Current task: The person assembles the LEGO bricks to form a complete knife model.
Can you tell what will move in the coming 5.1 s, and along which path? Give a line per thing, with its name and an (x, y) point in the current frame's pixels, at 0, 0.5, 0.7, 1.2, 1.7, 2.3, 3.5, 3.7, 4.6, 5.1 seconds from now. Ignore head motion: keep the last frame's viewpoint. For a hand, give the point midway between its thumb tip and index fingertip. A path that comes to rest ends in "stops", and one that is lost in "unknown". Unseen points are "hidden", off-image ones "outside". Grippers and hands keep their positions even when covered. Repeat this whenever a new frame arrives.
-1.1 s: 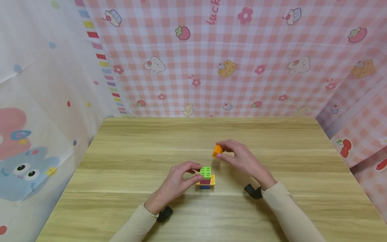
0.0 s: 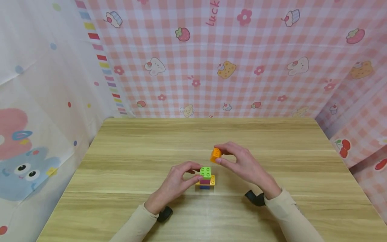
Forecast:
orange LEGO brick: (216, 155) (214, 157) (213, 159) (210, 162) (208, 165) (206, 168) stops
right hand: (213, 153) (211, 155) (210, 157) (208, 160) (205, 163) (203, 167) (202, 168) (202, 168) (202, 168) (204, 166)

